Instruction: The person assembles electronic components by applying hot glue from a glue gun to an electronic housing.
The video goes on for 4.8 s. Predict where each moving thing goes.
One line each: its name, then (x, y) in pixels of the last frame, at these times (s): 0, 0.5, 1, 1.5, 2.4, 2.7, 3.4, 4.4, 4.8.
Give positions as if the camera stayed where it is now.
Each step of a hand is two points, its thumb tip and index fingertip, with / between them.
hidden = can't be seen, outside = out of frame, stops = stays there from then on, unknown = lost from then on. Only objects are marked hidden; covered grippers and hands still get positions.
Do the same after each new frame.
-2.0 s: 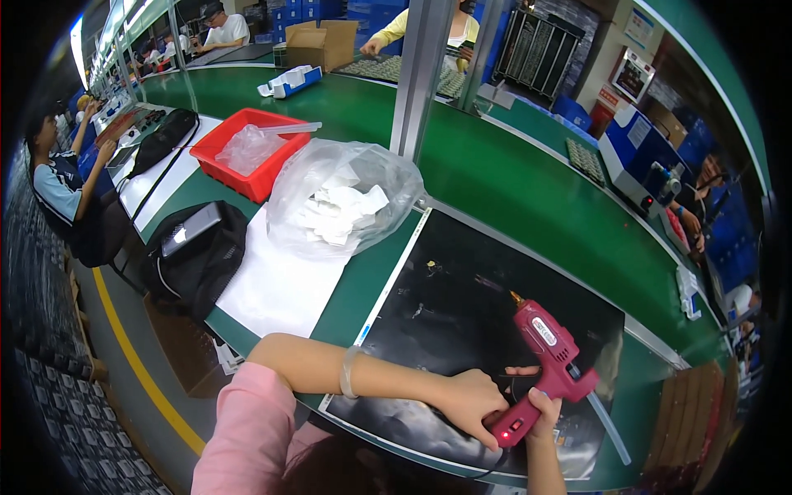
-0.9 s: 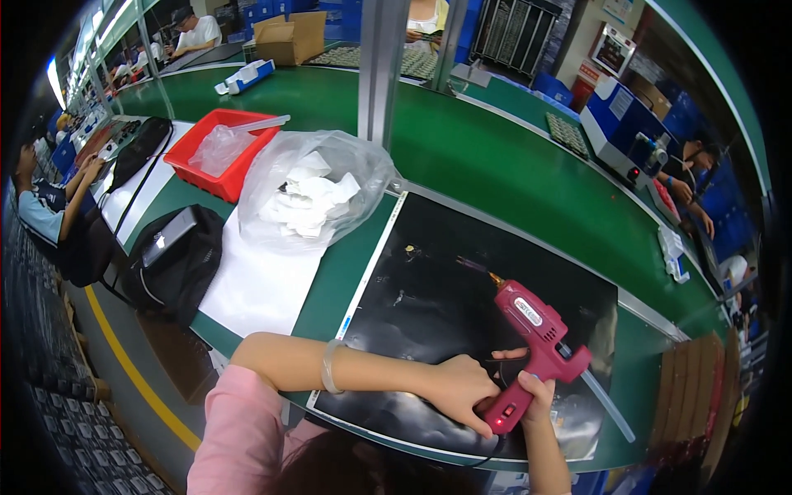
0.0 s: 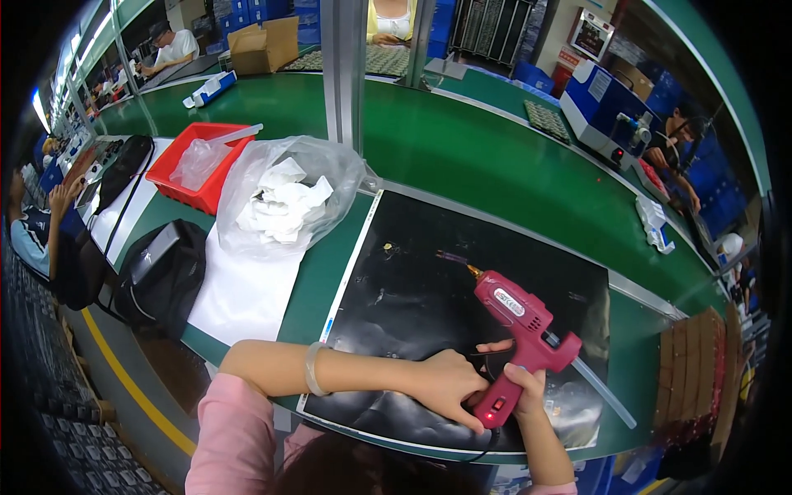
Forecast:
right hand: (509, 368)/(499, 341) (508, 367)/(498, 340) (510, 367)/(499, 341) (514, 369)/(505, 339) (515, 365)/(506, 338) (519, 362)/(507, 339) (511, 365)/(501, 337) (495, 363)/(487, 340) (493, 363)/(486, 340)

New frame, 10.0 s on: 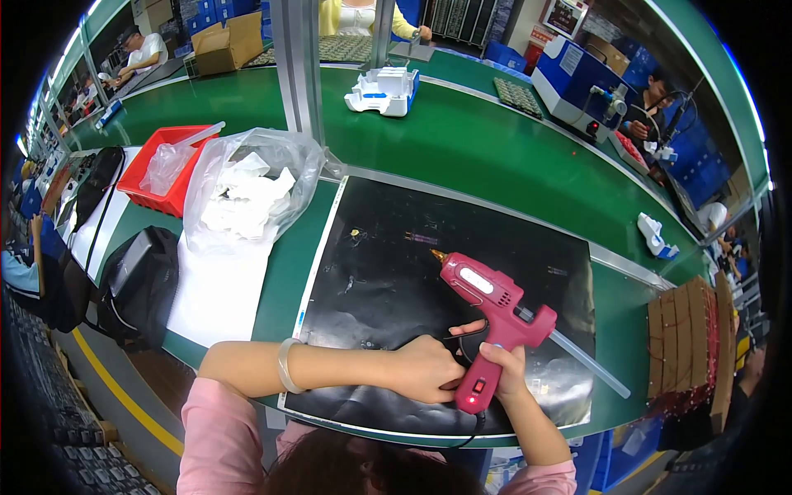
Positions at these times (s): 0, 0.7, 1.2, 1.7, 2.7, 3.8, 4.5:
pink hot glue gun: (500, 312) (502, 311) (504, 313) (507, 305) (508, 305) (510, 310) (523, 302)
right hand: (484, 348)/(471, 317) (487, 347)/(472, 320) (491, 346)/(476, 321) (498, 343)/(486, 316) (502, 340)/(487, 319) (498, 344)/(484, 319) (506, 333)/(488, 317)

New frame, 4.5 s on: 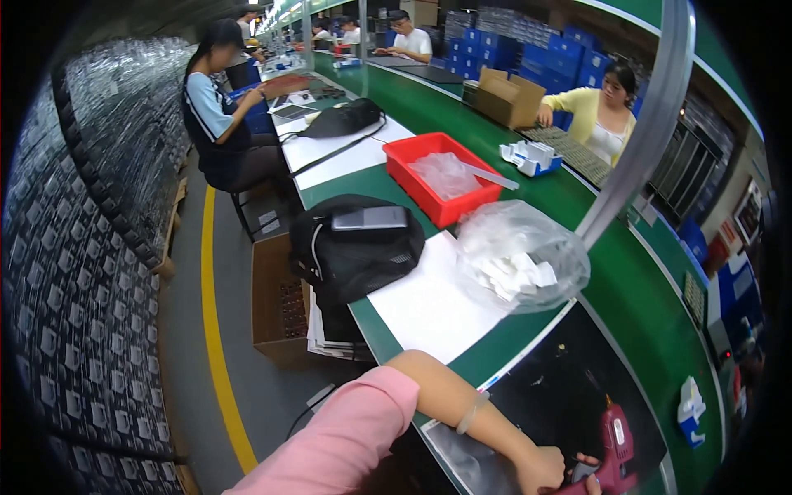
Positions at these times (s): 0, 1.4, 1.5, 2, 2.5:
pink hot glue gun: (615, 460) (662, 483) outside (661, 488) (659, 490)
white and blue housing with yellow part: (691, 411) (691, 411) (691, 411) (691, 411) (718, 416)
left hand: outside/(534, 486) (572, 476)/(563, 464) (602, 449)/(593, 438) (639, 361)/(657, 329) (650, 380)/(668, 370)
right hand: (591, 475)/(585, 459) outside/(652, 473) outside/(657, 483) outside/(657, 467) outside/(650, 470)

